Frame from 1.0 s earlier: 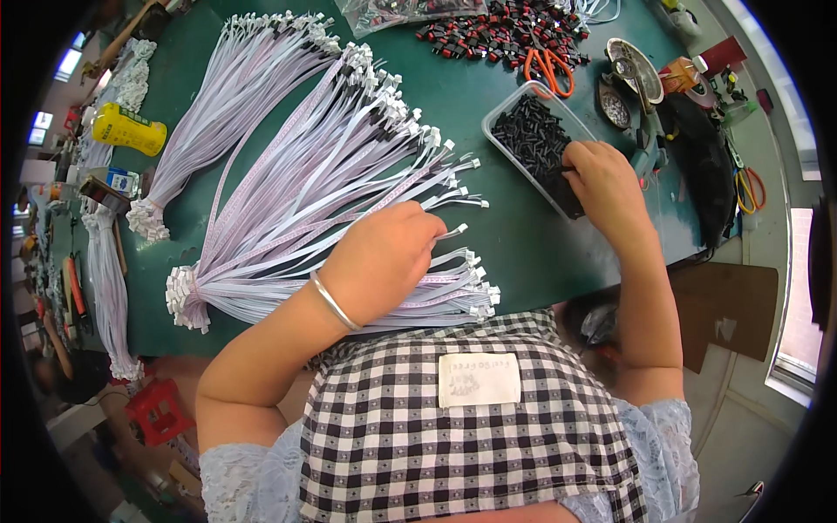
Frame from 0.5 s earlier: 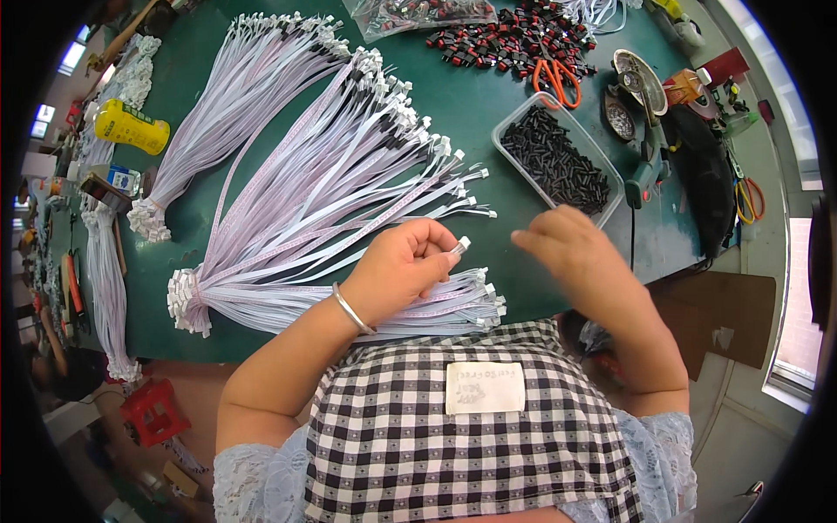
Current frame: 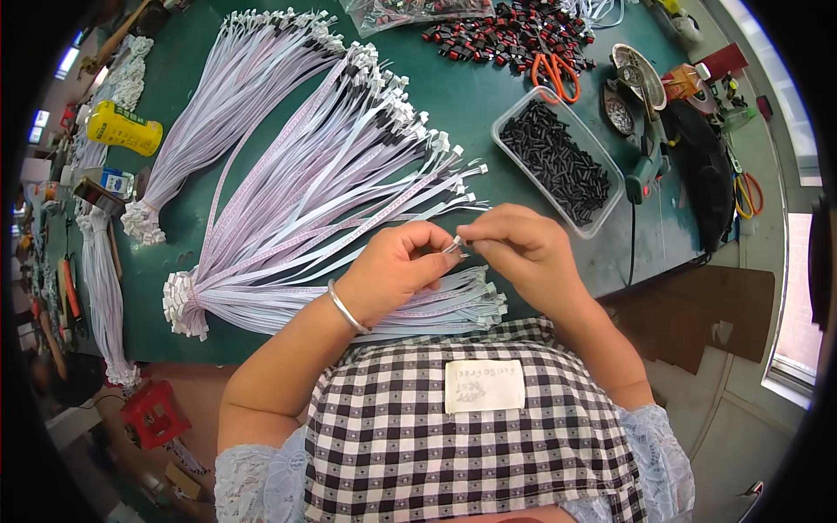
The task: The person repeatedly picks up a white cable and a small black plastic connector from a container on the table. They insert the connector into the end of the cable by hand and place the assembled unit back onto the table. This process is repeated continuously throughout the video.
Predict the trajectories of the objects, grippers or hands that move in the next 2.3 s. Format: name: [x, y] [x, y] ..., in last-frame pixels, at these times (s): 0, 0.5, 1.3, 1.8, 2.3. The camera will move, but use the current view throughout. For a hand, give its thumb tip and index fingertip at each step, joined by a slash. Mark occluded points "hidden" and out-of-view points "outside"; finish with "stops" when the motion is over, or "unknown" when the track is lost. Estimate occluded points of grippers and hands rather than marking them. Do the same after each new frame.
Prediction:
left hand: [457, 257]/[457, 256] [451, 262]/[450, 254] [453, 262]/[452, 256] [454, 262]/[453, 258] [429, 283]/[436, 248]
right hand: [479, 245]/[464, 230] [482, 247]/[482, 237] [482, 252]/[479, 241] [479, 256]/[477, 248] [463, 266]/[461, 261]

